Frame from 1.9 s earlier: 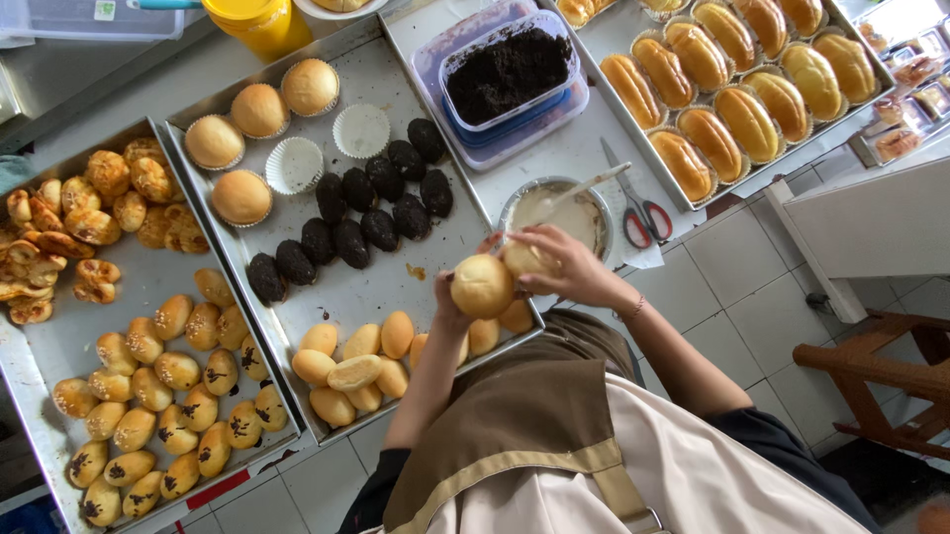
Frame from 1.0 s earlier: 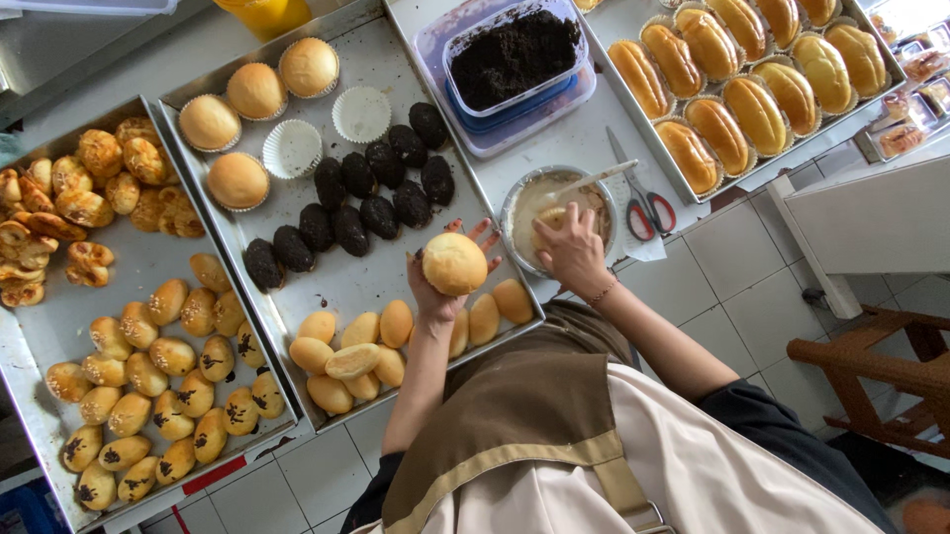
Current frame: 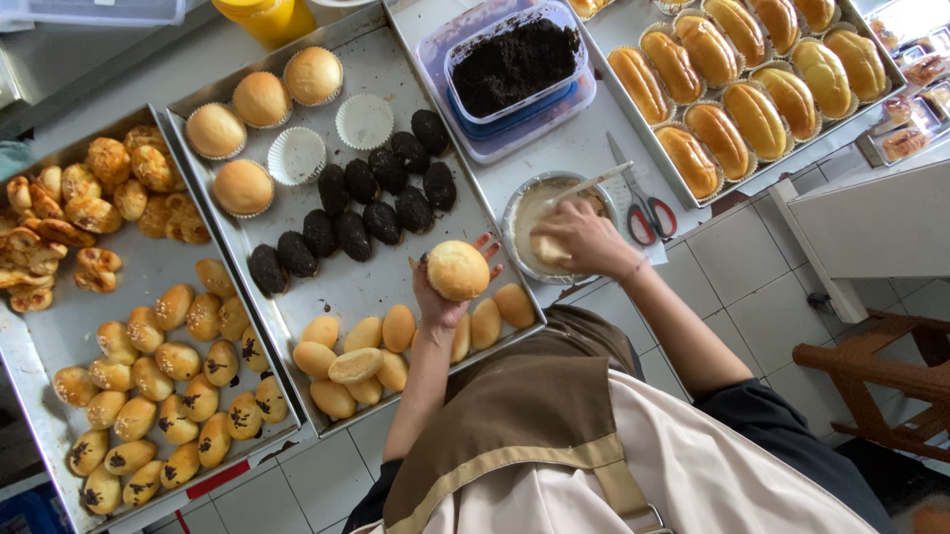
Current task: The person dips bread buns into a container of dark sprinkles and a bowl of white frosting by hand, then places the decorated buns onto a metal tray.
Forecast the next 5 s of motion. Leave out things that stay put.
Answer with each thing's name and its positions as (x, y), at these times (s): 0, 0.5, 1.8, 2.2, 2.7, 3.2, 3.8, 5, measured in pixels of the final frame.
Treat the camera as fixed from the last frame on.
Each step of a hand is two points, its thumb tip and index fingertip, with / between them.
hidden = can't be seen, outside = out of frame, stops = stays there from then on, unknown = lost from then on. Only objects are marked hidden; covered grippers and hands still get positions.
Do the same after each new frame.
round bread bun: (552, 243) (551, 238) (593, 208) (603, 189) (589, 181) (595, 182) (596, 187) (593, 162)
round bread bun: (457, 270) (462, 274) (492, 208) (540, 184) (536, 170) (523, 163) (546, 186) (538, 175)
left hand: (415, 256)/(463, 235) (425, 257)/(466, 239) (468, 195)/(475, 179) (531, 163)/(542, 147) (536, 162)/(528, 138) (503, 158)/(506, 133) (547, 161)/(558, 153) (521, 139)/(536, 141)
right hand: (550, 264)/(532, 235) (548, 262)/(537, 233) (610, 214)/(612, 183) (634, 183)/(619, 150) (583, 190)/(594, 152) (573, 209)/(610, 180) (617, 178)/(601, 150) (588, 178)/(599, 140)

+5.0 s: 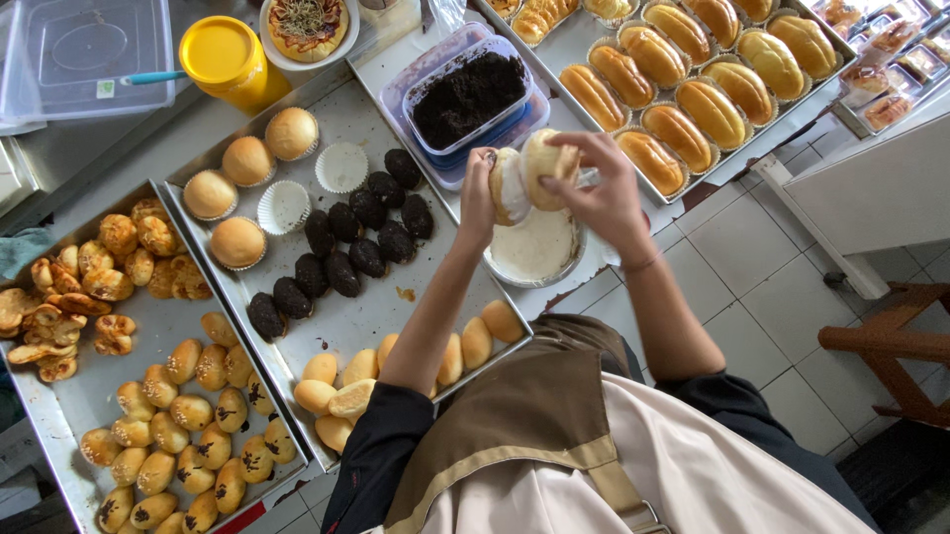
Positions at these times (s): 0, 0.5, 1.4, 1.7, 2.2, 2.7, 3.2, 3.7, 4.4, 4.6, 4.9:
round bread bun: (548, 168) (544, 208) (582, 159) (563, 142) (561, 124) (486, 53) (479, 56) stops
round bread bun: (508, 187) (505, 172) (491, 196) (475, 184) (480, 159) (430, 85) (418, 66) stops
left hand: (486, 155)/(502, 155) (469, 155)/(511, 141) (476, 159)/(520, 157) (439, 150)/(500, 143) (444, 135)/(475, 124) (426, 62)/(412, 65) (397, 91)/(376, 79) (385, 189)/(367, 176) (381, 218)/(364, 205) (383, 224)/(365, 212) (383, 227)/(365, 214)
right hand: (546, 183)/(550, 146) (525, 232)/(533, 218) (610, 189)/(604, 137) (593, 181)/(583, 121) (606, 112)/(560, 102) (485, 55)/(482, 20) (490, 78)/(464, 67) (481, 78)/(464, 54) (477, 80)/(465, 42) (482, 85)/(469, 27) (471, 84)/(471, 41)

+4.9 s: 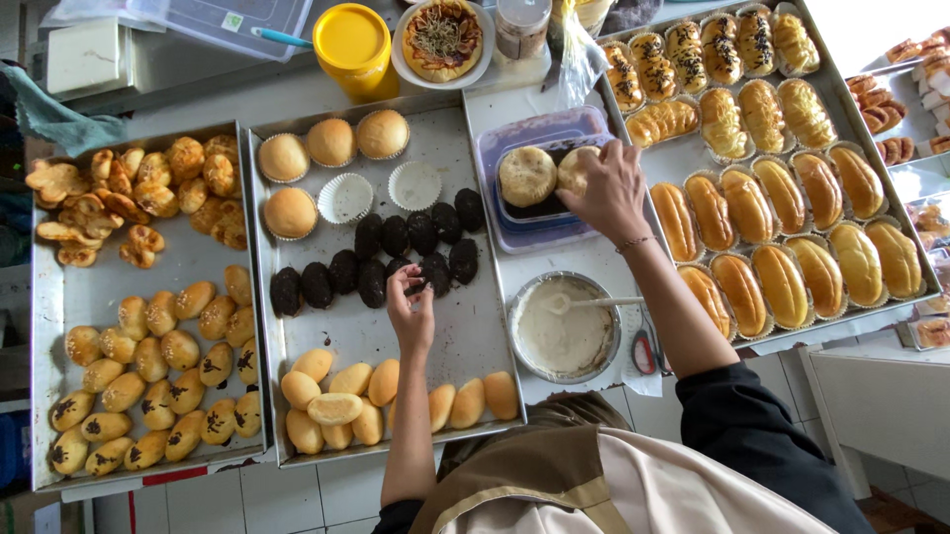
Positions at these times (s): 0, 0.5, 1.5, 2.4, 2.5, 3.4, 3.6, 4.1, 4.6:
right hand: (564, 197)/(580, 161) (580, 194)/(572, 161) (564, 186)/(567, 146) (571, 182)/(588, 146) (579, 172)/(604, 147) (582, 184)/(565, 156) (581, 172)/(578, 161) (572, 183)/(574, 153) (572, 176)/(580, 155)

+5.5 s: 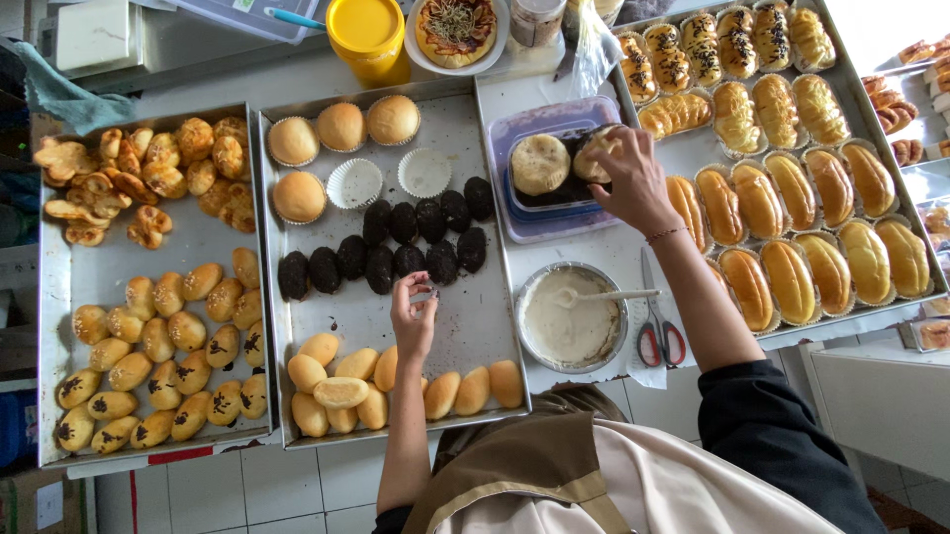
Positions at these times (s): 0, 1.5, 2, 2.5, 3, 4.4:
round bread bun: (598, 154) (594, 158) (591, 151) (602, 159) (597, 162) (491, 252)
left hand: (433, 297)/(426, 275) (436, 297)/(430, 274) (434, 299)/(429, 275) (435, 298)/(427, 276) (437, 298)/(431, 275) (438, 242)/(465, 193)
right hand: (598, 190)/(593, 162) (583, 171)/(598, 149) (577, 169)/(607, 141) (587, 186)/(606, 162) (572, 165)/(613, 151) (516, 228)/(483, 222)

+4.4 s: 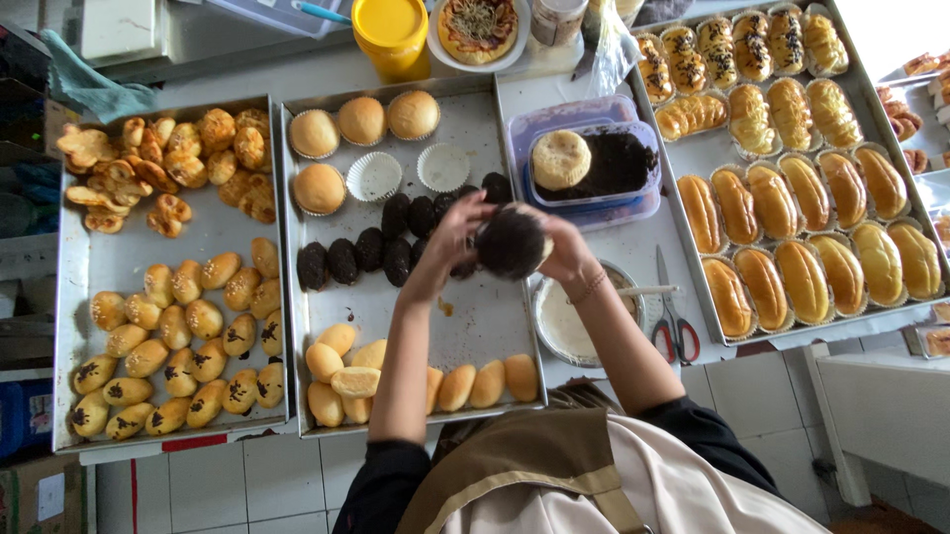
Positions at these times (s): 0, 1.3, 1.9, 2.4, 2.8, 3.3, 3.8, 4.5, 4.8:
round bread bun: (514, 242) (447, 161) (440, 162) (435, 164) stops
left hand: (463, 228)/(489, 184) (453, 180)/(456, 139) (430, 186)/(418, 141) (393, 256)/(382, 220) (367, 276)/(355, 243) (432, 186)/(438, 132) (433, 200)/(447, 142) (442, 200)/(438, 144) (435, 198)/(434, 137)
right hand: (537, 221)/(505, 214) (677, 232)/(648, 217) (592, 181)/(616, 146) (587, 186)/(600, 148) (605, 176)/(606, 163) stops

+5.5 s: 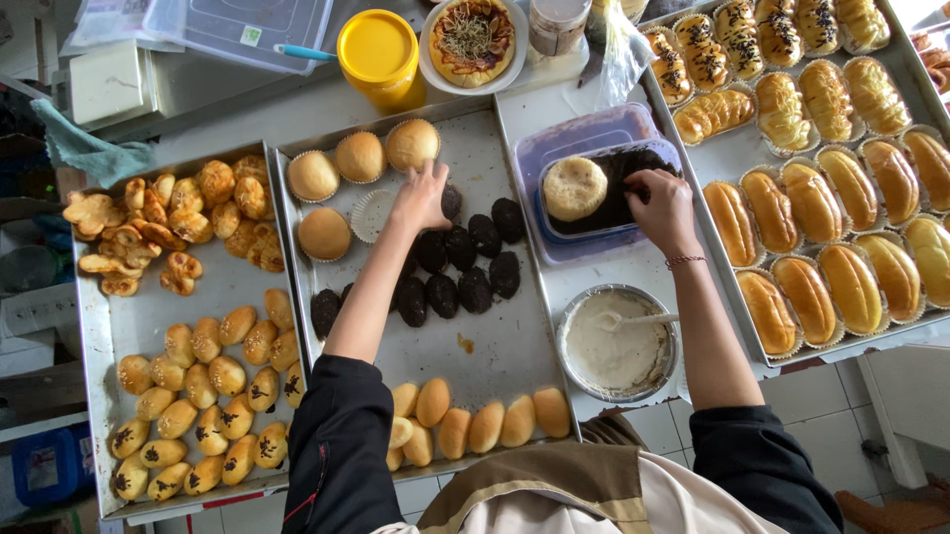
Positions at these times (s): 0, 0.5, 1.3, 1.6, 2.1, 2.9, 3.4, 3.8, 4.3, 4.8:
round bread bun: (445, 202) (439, 201) (408, 204) (397, 203) (396, 193) (409, 197) (413, 197) (416, 198) (442, 180) (452, 122)
left hand: (446, 225)/(437, 172) (447, 196)/(433, 151) (388, 210)/(378, 195) (402, 218)/(392, 203) (402, 217)/(396, 208) (393, 210)/(395, 202) (422, 203)/(400, 171) (429, 194)/(399, 167) (457, 203)/(413, 149) (453, 164)/(416, 129)
right hand: (631, 193)/(629, 178) (631, 197)/(628, 188) (412, 206)/(409, 199) (412, 200)/(408, 198) (423, 186)/(414, 183) (428, 212)/(412, 203) (451, 180)/(438, 173) (493, 204)/(481, 194) (618, 250)/(613, 239) (664, 248)/(669, 235)

